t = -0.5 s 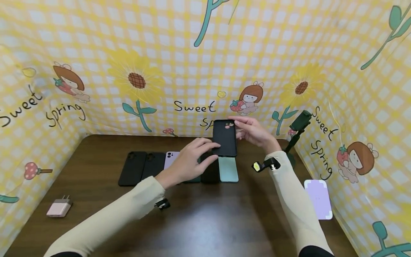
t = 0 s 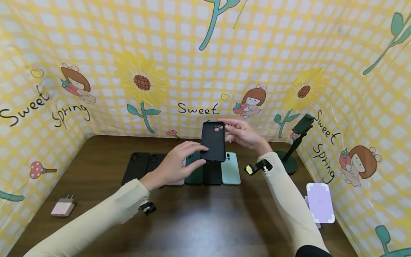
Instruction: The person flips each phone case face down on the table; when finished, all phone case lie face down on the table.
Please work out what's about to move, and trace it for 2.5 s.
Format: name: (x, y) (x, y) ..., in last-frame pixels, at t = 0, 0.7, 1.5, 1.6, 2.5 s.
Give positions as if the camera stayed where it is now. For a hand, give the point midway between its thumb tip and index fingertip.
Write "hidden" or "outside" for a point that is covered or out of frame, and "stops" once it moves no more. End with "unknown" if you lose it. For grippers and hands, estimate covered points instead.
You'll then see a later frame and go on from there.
black phone case: (213, 141) (220, 140) (221, 149) (226, 150) (249, 170)
left hand: (200, 155) (207, 159) (214, 159) (219, 162) (245, 180)
right hand: (215, 123) (210, 128) (220, 134) (224, 136) (244, 156)

